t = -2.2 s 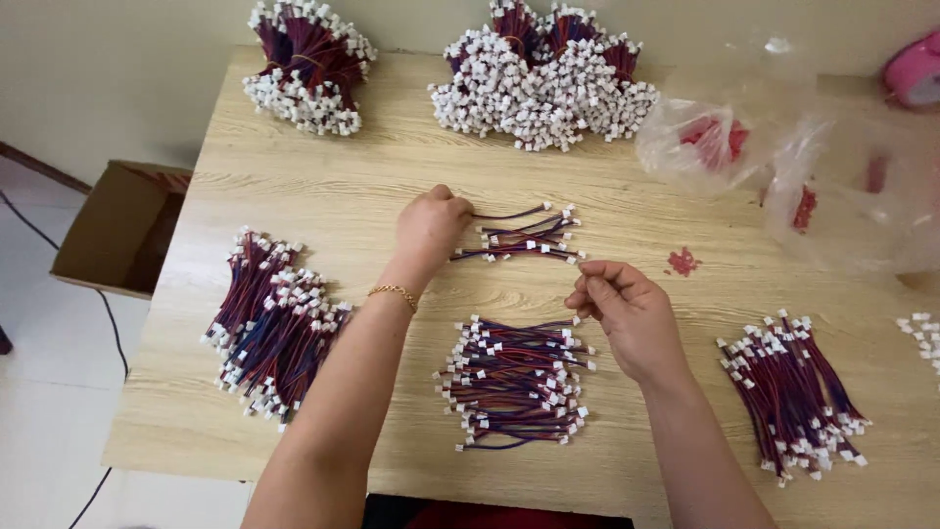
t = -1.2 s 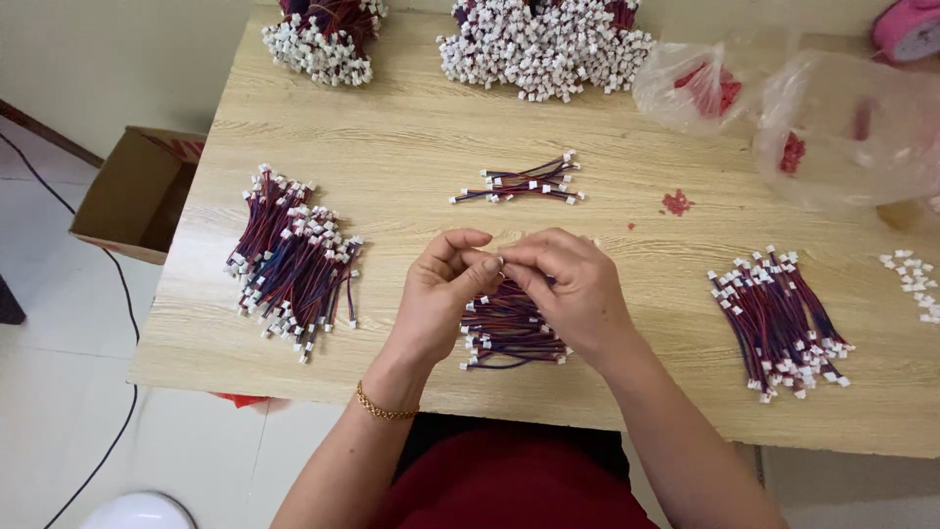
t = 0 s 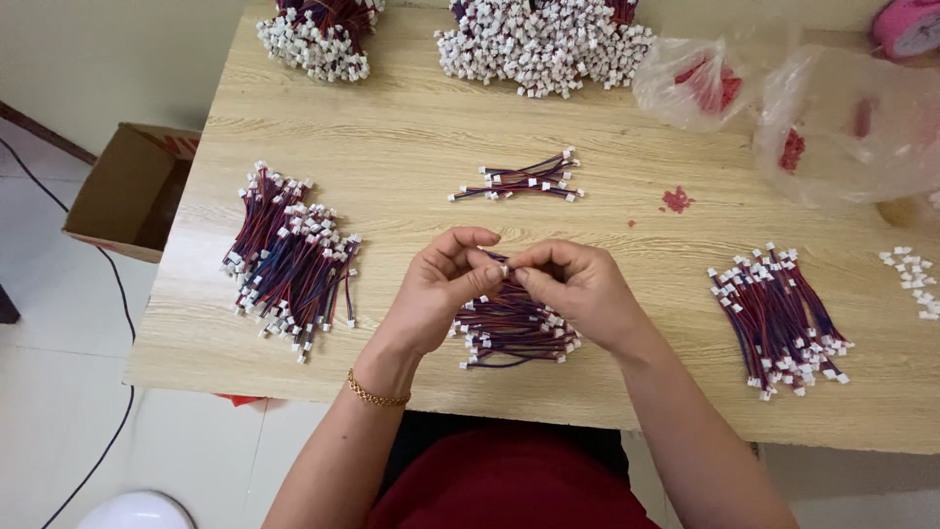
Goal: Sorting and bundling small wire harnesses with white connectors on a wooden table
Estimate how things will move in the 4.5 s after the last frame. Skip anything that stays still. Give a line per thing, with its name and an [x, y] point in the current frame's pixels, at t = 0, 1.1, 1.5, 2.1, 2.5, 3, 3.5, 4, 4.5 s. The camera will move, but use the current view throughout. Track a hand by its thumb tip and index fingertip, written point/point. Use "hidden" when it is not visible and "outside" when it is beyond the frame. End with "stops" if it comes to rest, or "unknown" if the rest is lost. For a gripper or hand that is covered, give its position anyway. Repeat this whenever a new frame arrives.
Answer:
red and blue wire harness with white connectors: hidden hidden hidden hidden [511, 157] [519, 211] [493, 250] stops
left hand: [500, 270]/[494, 239] [54, 264]/[35, 217] [174, 176]/[149, 145] [477, 170]/[479, 154] [474, 157]/[475, 151] [470, 215]/[470, 206] [472, 247]/[473, 236] [480, 261]/[474, 238] [483, 263]/[479, 240]
right hand: [515, 277]/[510, 267] [631, 217]/[634, 220] [636, 221]/[638, 224] [676, 239]/[678, 224] [656, 216]/[665, 208] [644, 203]/[644, 218] [499, 270]/[501, 251] [485, 259]/[484, 254] [489, 269]/[492, 258]

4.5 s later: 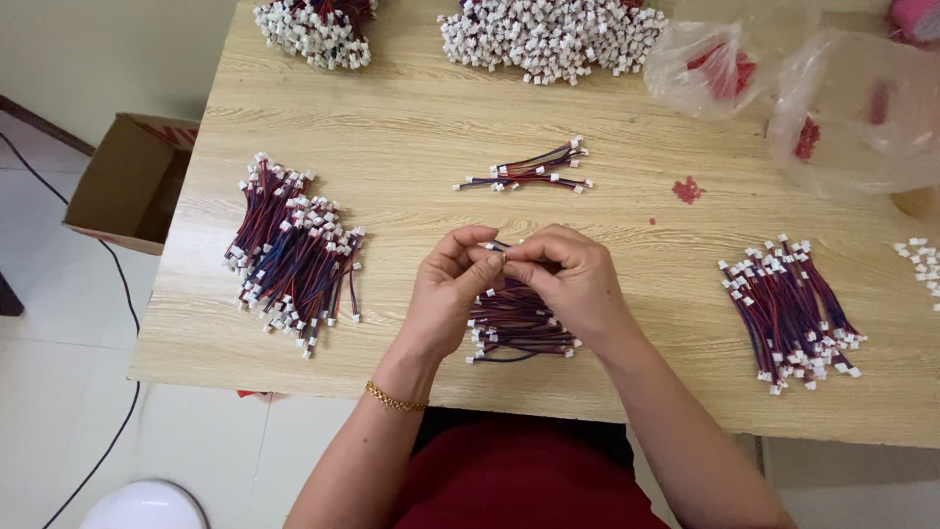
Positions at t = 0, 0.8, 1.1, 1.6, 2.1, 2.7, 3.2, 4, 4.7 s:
red and blue wire harness with white connectors: [508, 250] [524, 249] [534, 249] [534, 249] [534, 249] hidden hidden hidden hidden
red and blue wire harness with white connectors: hidden hidden [504, 176] [512, 180] [508, 177] [509, 176] [507, 152] [532, 212] [539, 231]
left hand: [496, 258]/[491, 235] [502, 257]/[504, 238] [460, 206]/[460, 200] [478, 185]/[477, 179] [471, 189]/[478, 175] [470, 180]/[467, 165] [473, 164]/[466, 149] [477, 221]/[474, 208] [483, 238]/[483, 227]
right hand: [503, 265]/[506, 254] [530, 248]/[526, 238] [653, 225]/[665, 222] [664, 225]/[670, 223] [647, 219]/[650, 209] [690, 218]/[689, 203] [694, 221]/[684, 212] [669, 218]/[674, 223] [666, 215]/[672, 220]

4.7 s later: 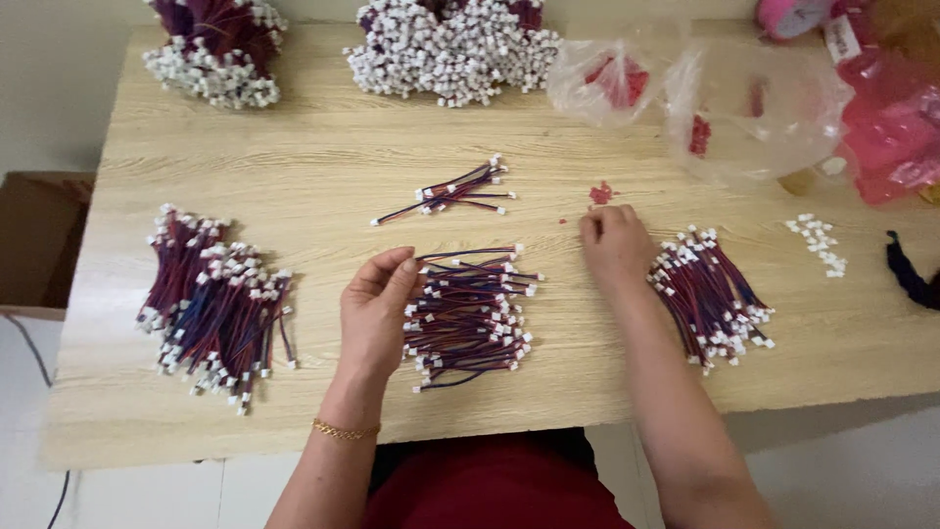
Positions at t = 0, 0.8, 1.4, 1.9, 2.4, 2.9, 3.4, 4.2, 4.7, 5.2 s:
red and blue wire harness with white connectors: [466, 251] [433, 270] [438, 275] [436, 277] [442, 276] [443, 268] hidden hidden hidden hidden
red and blue wire harness with white connectors: [414, 206] [414, 206] [414, 206] [414, 206] [414, 206] [414, 206] [414, 207] [438, 248] [462, 259] [442, 265]
left hand: [411, 264]/[410, 253] [414, 274]/[416, 261] [431, 283]/[418, 258] [432, 286]/[422, 260] [434, 289]/[423, 260] [411, 272]/[409, 259] [376, 221]/[371, 214] [390, 267]/[383, 259] [412, 273]/[406, 263] [410, 271]/[413, 262]
right hand: [587, 219]/[593, 223] [434, 280]/[430, 272] [436, 284]/[432, 277] [433, 290]/[433, 282] [448, 295]/[441, 283] [469, 278]/[453, 271] [583, 238]/[581, 228] [589, 212]/[595, 210] [569, 227]/[575, 215] [437, 275]/[433, 267]

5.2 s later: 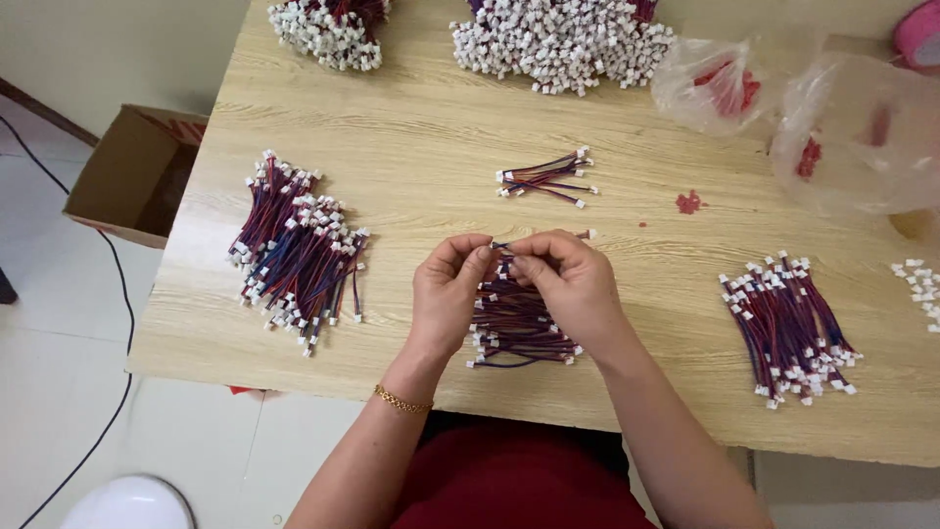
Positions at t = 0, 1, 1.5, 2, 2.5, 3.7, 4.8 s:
red and blue wire harness with white connectors: hidden hidden hidden [554, 166] [542, 164] [517, 218] [533, 249]
left hand: [486, 249]/[489, 240] [504, 259]/[498, 239] [499, 256]/[491, 232] [504, 247]/[505, 240] [498, 185]/[504, 174] [470, 240]/[466, 228] [494, 254]/[500, 241]
right hand: [517, 255]/[514, 247] [509, 265]/[515, 250] [516, 263]/[513, 253] [524, 253]/[512, 243] [701, 223]/[693, 209] [683, 237]/[684, 238] [552, 261]/[555, 244]

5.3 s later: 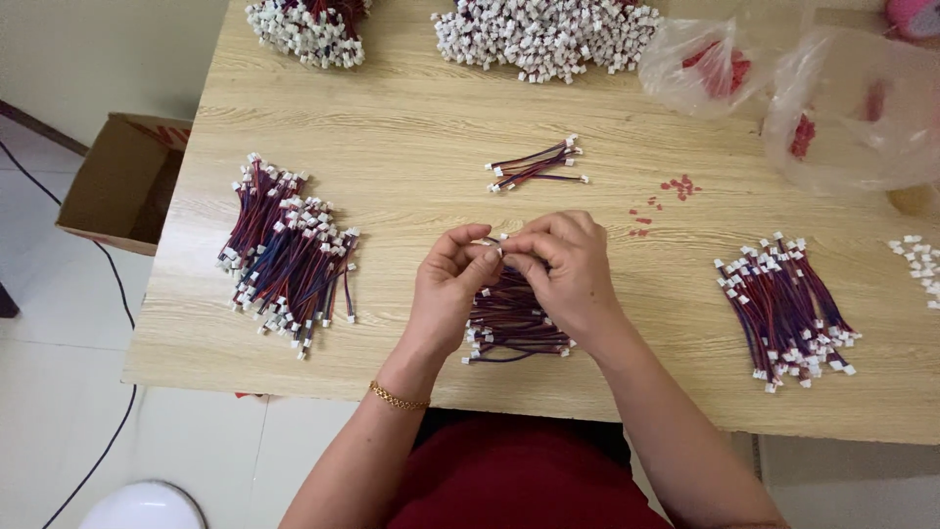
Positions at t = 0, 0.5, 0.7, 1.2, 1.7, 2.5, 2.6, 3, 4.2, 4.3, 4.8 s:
red and blue wire harness with white connectors: [508, 247] [510, 250] [509, 251] [521, 250] [557, 261] hidden hidden hidden hidden hidden hidden
red and blue wire harness with white connectors: [529, 157] [529, 157] [529, 157] [529, 157] [531, 156] [516, 172] [523, 194] [533, 224] [519, 234] [524, 239] [509, 246]
left hand: [491, 254]/[485, 231] [497, 255]/[495, 233] [494, 259]/[489, 236] [499, 257]/[502, 232] [487, 172]/[489, 161] [464, 202]/[460, 191] [469, 224]/[463, 213] [479, 247]/[475, 235] [466, 247]/[466, 238] [471, 248]/[473, 240] [483, 252]/[485, 244]
right hand: [501, 252]/[503, 249] [499, 256]/[505, 249] [501, 266]/[503, 256] [506, 260]/[499, 249] [659, 228]/[657, 212] [657, 213]/[666, 211] [659, 209]/[666, 211] [677, 212]/[681, 212] [588, 208]/[596, 209] [583, 221]/[595, 218] [526, 255]/[521, 246]

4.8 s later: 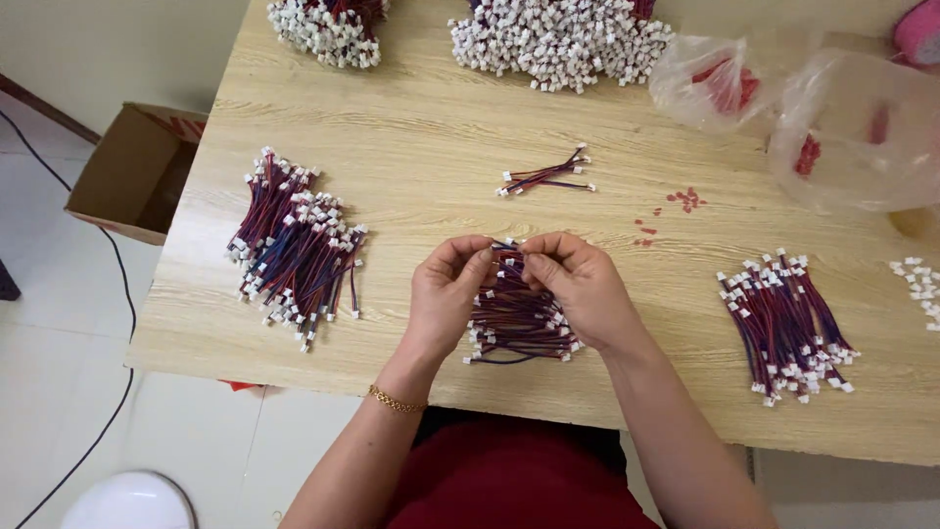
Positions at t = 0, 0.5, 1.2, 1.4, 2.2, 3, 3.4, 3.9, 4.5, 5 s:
red and blue wire harness with white connectors: [513, 247] [512, 250] [536, 234] [512, 254] [513, 260] [515, 262] [515, 263] [518, 261] [517, 261] [531, 254]
left hand: [487, 253]/[489, 245] [488, 252]/[491, 244] [491, 262]/[485, 246] [495, 264]/[483, 243] [495, 268]/[487, 241] [494, 267]/[488, 239] [499, 273]/[491, 240] [507, 272]/[501, 244] [496, 268]/[490, 236] [495, 270]/[499, 243]
right hand: [529, 257]/[524, 249] [527, 254]/[522, 245] [508, 262]/[506, 254] [507, 267]/[501, 260] [501, 275]/[502, 265] [510, 275]/[512, 259] [509, 276]/[508, 267] [510, 280]/[514, 266] [515, 273]/[506, 262] [509, 266]/[496, 256]

